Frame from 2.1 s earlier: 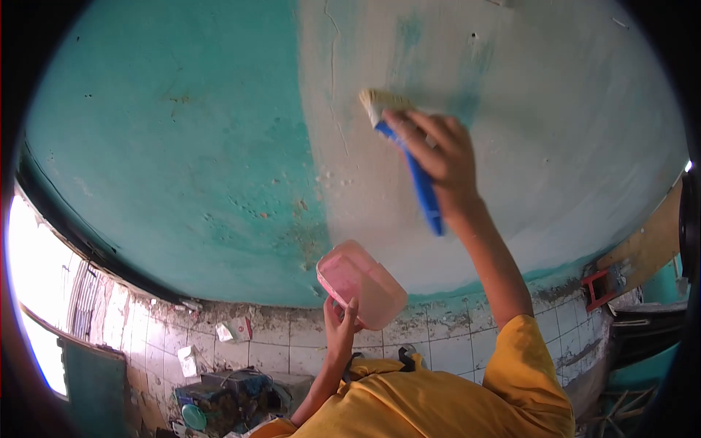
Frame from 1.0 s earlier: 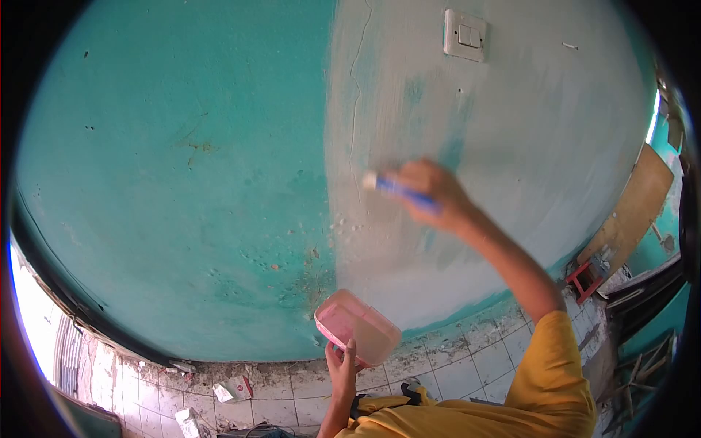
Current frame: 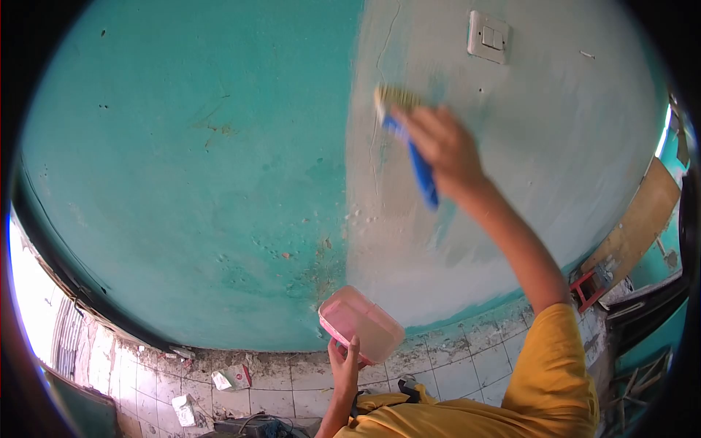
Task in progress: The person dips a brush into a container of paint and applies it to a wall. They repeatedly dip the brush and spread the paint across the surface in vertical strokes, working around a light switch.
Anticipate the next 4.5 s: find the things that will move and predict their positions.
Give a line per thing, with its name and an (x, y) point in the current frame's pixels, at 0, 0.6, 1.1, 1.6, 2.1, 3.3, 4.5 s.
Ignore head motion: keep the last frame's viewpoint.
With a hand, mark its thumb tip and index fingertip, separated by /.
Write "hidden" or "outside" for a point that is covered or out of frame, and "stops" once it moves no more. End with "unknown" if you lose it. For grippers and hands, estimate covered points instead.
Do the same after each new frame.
blue-handled paintbrush: (409, 138) (427, 85) (392, 237) (389, 288) (409, 247) (423, 238) (404, 245)
pink plastic paint container: (360, 324) (359, 324) (348, 328) stops
right hand: (413, 136)/(399, 111) (424, 80)/(412, 57) (401, 241)/(384, 223) (394, 283)/(384, 270) (413, 245)/(404, 228) (425, 235)/(418, 219) (407, 243)/(398, 225)

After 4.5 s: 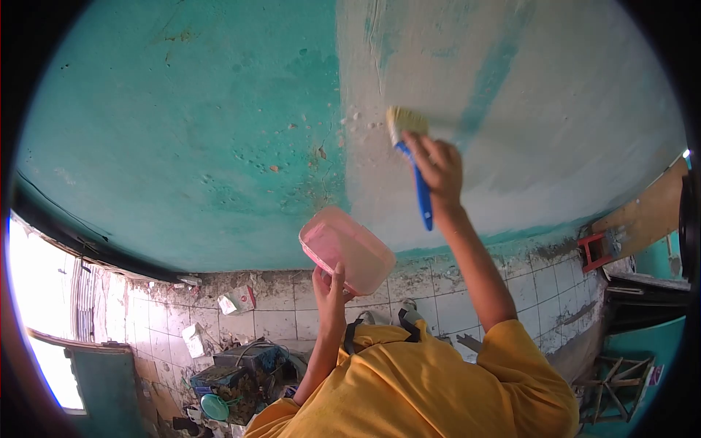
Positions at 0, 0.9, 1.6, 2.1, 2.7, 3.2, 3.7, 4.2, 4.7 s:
blue-handled paintbrush: (413, 160) (406, 252) (460, 232) (553, 100) (552, 12) hidden outside outside hidden
pink plastic paint container: (346, 251) (355, 243) (377, 245) (393, 234) (402, 227) (415, 233) (412, 239) (385, 249) (379, 254)
left hand: (340, 266)/(330, 261) (364, 270)/(331, 253) (373, 262)/(348, 250) (389, 253)/(365, 243) (398, 247)/(374, 241) (413, 252)/(390, 247) (412, 259)/(392, 240) (382, 268)/(361, 261) (372, 272)/(359, 255)
right hand: (417, 158)/(407, 134) (389, 250)/(392, 240) (444, 221)/(449, 207) (540, 90)/(540, 68) (554, 5)/outside unknown

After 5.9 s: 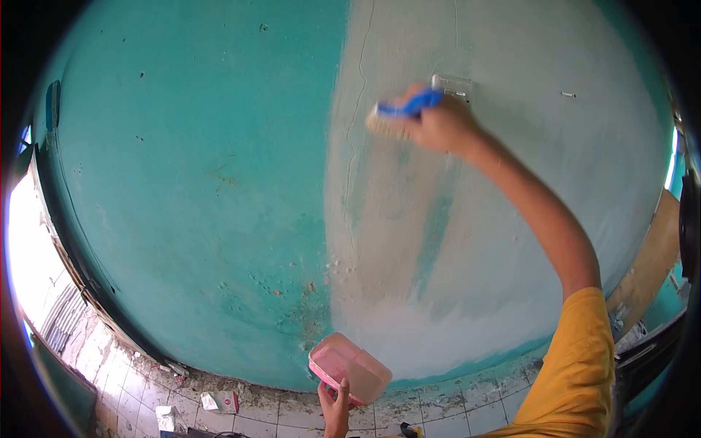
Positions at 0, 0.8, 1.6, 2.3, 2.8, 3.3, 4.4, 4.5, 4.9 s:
blue-handled paintbrush: (402, 112) (398, 39) (450, 9) (475, 9) (473, 1) (466, 37) (386, 139) (378, 150) (368, 136)
pink plastic paint container: (349, 369) (353, 371) (351, 368) (356, 366) (373, 361) (380, 363) (348, 353) (345, 352) (347, 366)
left hand: (341, 380)/(332, 368) (344, 381)/(333, 372) (344, 377)/(333, 366) (349, 377)/(339, 367) (370, 372)/(353, 364) (379, 373)/(363, 366) unknown
right hand: (388, 119)/(412, 118) (390, 46)/(412, 51) (436, 17)/(440, 10) (463, 16)/(463, 3) (464, 9)/(466, 2) (458, 45)/(460, 41) unknown

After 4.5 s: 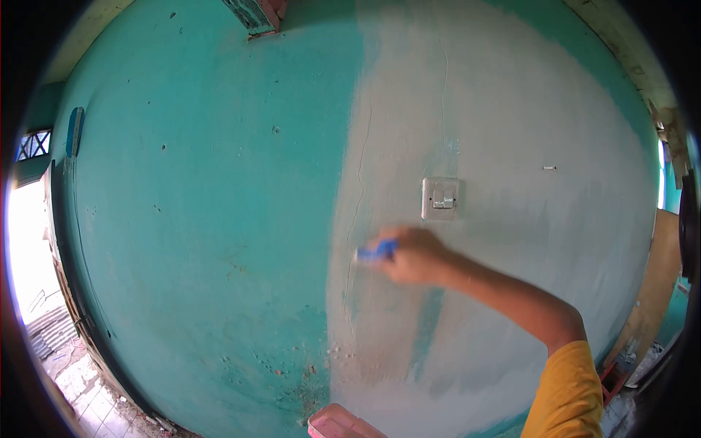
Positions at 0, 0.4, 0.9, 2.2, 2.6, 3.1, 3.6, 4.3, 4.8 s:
blue-handled paintbrush: (375, 253) (366, 241) (397, 395) (419, 425) (428, 409) (374, 280) (348, 294) (341, 289) (338, 319)
pink plastic paint container: (344, 427) outside (346, 429) (354, 435) (360, 437) (361, 437) outside stops
left hand: outside/(330, 436) outside outside/(325, 435) outside outside outside outside stops
right hand: (372, 236)/(388, 231) (377, 244)/(363, 229) (380, 397)/(380, 382) (403, 422)/(406, 409) (415, 405)/(418, 391) (369, 280)/(357, 264) (350, 300)/(344, 287) (342, 294)/(350, 287) (348, 311)/(335, 302)

